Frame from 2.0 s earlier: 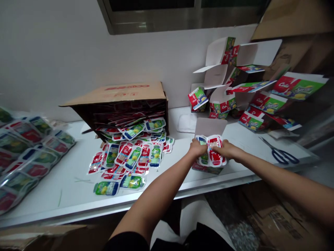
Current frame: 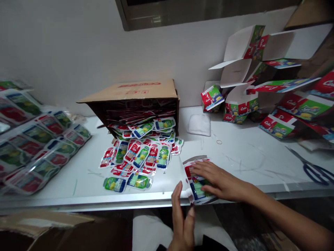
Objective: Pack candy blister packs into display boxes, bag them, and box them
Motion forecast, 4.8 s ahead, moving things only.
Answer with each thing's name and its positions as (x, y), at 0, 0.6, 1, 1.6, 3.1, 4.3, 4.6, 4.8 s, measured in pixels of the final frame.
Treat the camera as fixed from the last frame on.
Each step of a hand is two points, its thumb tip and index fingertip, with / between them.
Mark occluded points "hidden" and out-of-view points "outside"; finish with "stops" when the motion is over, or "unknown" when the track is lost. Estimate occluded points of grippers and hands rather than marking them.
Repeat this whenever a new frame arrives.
Cola and Sprite display box: (198, 183) (189, 175) (188, 175) (189, 176) (192, 175) stops
stack of candy blister packs: (197, 181) (187, 171) (187, 172) (188, 174) (192, 175) (193, 176) stops
left hand: (188, 200)/(179, 181) (168, 190)/(166, 177) (172, 179)/(170, 168) (173, 166)/(170, 161) (175, 168)/(176, 168) (192, 177)/(203, 168) (202, 161)/(199, 161) (206, 161)/(201, 162)
right hand: (203, 192)/(190, 172) (195, 185)/(177, 172) (186, 190)/(173, 171) (184, 188)/(173, 176) (204, 161)/(206, 162) (202, 167)/(205, 166) stops

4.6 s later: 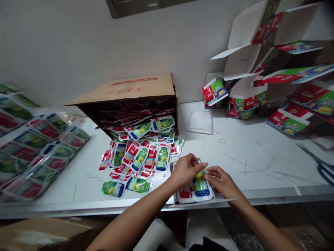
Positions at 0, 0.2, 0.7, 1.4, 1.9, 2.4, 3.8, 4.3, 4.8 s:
Cola and Sprite display box: (194, 185) (194, 183) (194, 185) (197, 185) (193, 184) (193, 184) (188, 190) (187, 194) (185, 193)
left hand: (203, 167)/(200, 166) (207, 165)/(202, 167) (206, 163)/(201, 166) (201, 159)/(198, 152) (180, 178)/(173, 170) (177, 178)/(175, 176) (174, 174)/(174, 172) (174, 175)/(172, 174) (176, 178)/(171, 173)
right hand: (205, 174)/(207, 171) (205, 176)/(207, 173) (206, 181)/(209, 171) (209, 185)/(204, 172) (207, 189)/(203, 176) (208, 188)/(203, 179) (202, 188)/(198, 166) (182, 179)/(175, 169) (183, 175)/(178, 172)

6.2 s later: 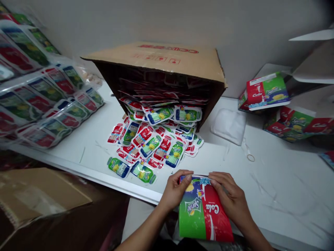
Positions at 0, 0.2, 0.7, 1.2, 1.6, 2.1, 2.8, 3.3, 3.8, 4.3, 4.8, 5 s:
Cola and Sprite display box: (205, 208) (204, 207) (204, 203) (213, 187) (216, 191) (225, 180) (204, 187) (203, 184) (205, 190) stops
clear plastic bag: hidden hidden hidden hidden hidden hidden (229, 123) (278, 114) (263, 135) (226, 141) (222, 140) (217, 136)
left hand: (192, 176)/(194, 174) (193, 175)/(195, 175) (199, 175)/(197, 175) (207, 164)/(206, 164) (212, 166)/(212, 165) (222, 177)/(221, 165) (202, 172)/(206, 170) (200, 171)/(202, 167) (260, 198)/(220, 127) (203, 181)/(198, 168) (199, 147)/(195, 161) (199, 144)/(188, 136)
right hand: (213, 183)/(209, 178) (211, 178)/(209, 174) (214, 175)/(209, 171) (225, 162)/(219, 159) (241, 167)/(225, 166) (243, 207)/(243, 187) (227, 128)/(228, 127) (298, 103)/(289, 107) outside (271, 121)/(273, 127) (213, 159)/(220, 148) (229, 144)/(229, 140)

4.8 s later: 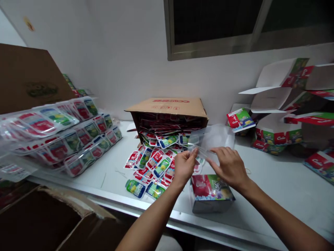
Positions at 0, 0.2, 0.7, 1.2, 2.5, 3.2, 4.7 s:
clear plastic bag: (210, 145) (208, 145) (213, 141) (215, 147) (247, 205) (230, 203) (232, 189)
left hand: (197, 149)/(198, 161) (199, 150)/(191, 148) (204, 151)/(196, 137) (192, 156)/(191, 148) (204, 205)/(192, 182) (203, 208)/(190, 180) (205, 199)/(195, 171)
right hand: (209, 159)/(212, 152) (217, 149)/(216, 147) (213, 151)/(211, 149) (217, 158)/(217, 157) (244, 210)/(237, 199) (234, 200)/(228, 174) (220, 173)/(219, 173)

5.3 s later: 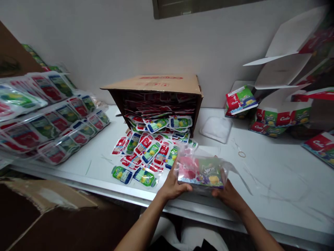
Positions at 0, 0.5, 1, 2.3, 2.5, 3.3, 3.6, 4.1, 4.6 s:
Cola and Sprite display box: (201, 174) (200, 175) hidden (200, 181) (199, 178) (199, 182) (199, 178) stops
clear plastic bag: (202, 169) (202, 171) hidden (199, 181) (199, 180) (201, 184) (201, 185) (200, 190) (200, 190)
right hand: (213, 192)/(210, 160) (214, 189)/(208, 166) (230, 173)/(218, 164) (219, 203)/(216, 193) (221, 203)/(220, 192) (198, 222)/(186, 210) (214, 242)/(209, 250) (186, 241)/(183, 243) (172, 234)/(170, 233)

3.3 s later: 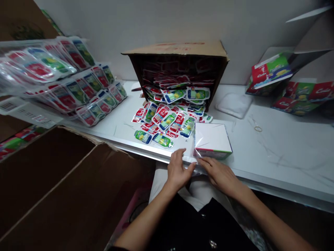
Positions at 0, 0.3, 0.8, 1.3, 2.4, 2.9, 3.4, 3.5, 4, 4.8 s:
left hand: (195, 163)/(189, 151) (202, 150)/(204, 140) (189, 165)/(188, 169) (187, 164)/(189, 172) (180, 160)/(180, 150) (186, 160)/(199, 157) (192, 161)/(203, 158) (192, 161)/(203, 159) (194, 163)/(201, 156) (196, 156)/(203, 148)
right hand: (207, 170)/(197, 162) (220, 182)/(214, 187) (198, 175)/(196, 177) (186, 173)/(184, 173) unknown

